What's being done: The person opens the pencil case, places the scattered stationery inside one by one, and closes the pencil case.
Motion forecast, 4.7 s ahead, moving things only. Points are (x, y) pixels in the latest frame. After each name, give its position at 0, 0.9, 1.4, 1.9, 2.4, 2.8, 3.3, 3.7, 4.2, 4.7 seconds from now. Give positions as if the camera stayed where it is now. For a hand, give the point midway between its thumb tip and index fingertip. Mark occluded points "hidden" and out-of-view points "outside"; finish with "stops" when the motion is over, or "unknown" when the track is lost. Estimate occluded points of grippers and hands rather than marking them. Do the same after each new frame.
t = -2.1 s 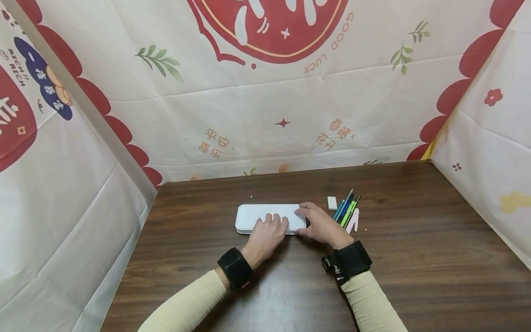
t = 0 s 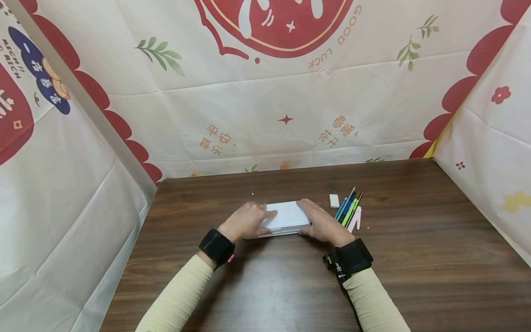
white pencil case: (278, 218) (277, 218) (277, 217) (277, 214) (276, 210) (275, 207) stops
left hand: (283, 223) (279, 214) (278, 208) (277, 201) (274, 190) (272, 184) (271, 180) (271, 182) (270, 184) (264, 183)
right hand: (305, 215) (313, 211) (312, 222) (307, 231) (307, 230) (307, 231) (308, 230) (307, 230) (307, 224) (311, 217)

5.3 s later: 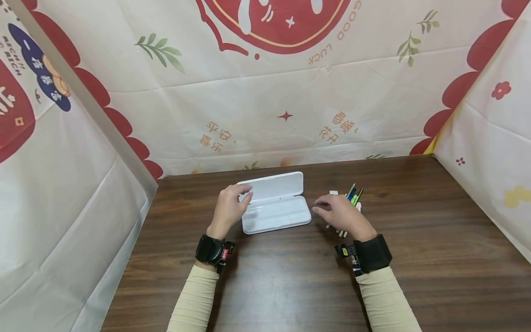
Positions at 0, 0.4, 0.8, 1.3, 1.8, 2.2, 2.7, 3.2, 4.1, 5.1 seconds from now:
lime green pen: (353, 202) (353, 202) (353, 202) (353, 202) (353, 202) (353, 202) (334, 207) (333, 205) (335, 201) (331, 197)
right hand: (323, 207) (342, 201) (355, 201) (369, 203) (362, 206) (357, 209) (353, 211) (351, 212) (351, 209) (349, 200)

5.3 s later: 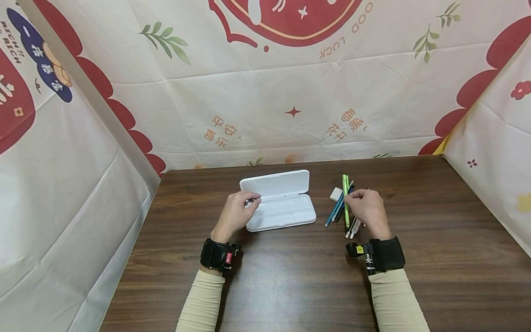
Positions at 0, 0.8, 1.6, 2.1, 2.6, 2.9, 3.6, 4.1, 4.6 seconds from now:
lime green pen: (346, 200) (342, 198) (327, 195) (315, 197) (300, 201) (295, 204) (285, 209) stops
left hand: (269, 199) (270, 199) (273, 199) (279, 201) (286, 203) (288, 205) (293, 208) stops
right hand: (356, 199) (351, 196) (337, 194) (324, 198) (308, 203) (303, 206) (292, 212) stops

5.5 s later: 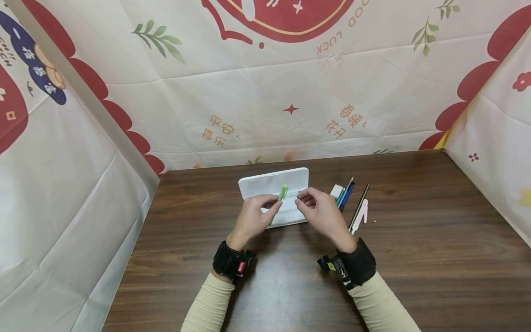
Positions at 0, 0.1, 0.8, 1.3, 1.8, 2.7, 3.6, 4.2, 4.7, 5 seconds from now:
lime green pen: (277, 203) (276, 203) (274, 199) (270, 197) (270, 195) (273, 202) (275, 206) (277, 207) stops
left hand: (290, 202) (289, 201) (285, 199) (281, 196) (281, 196) (283, 203) (286, 208) stops
right hand: (305, 200) (306, 200) (317, 195) (322, 192) (326, 191) (330, 194) stops

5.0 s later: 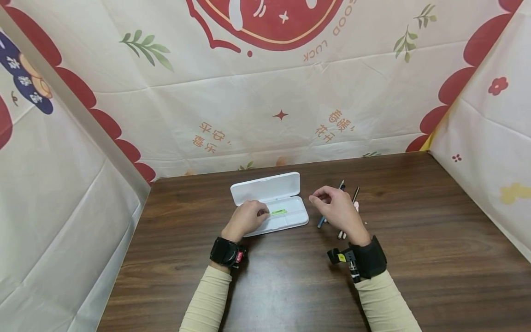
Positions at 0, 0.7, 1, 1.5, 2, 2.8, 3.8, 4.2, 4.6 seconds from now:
right hand: (320, 198) (321, 198) (322, 198) (323, 198) (325, 196) (329, 195) (335, 195) stops

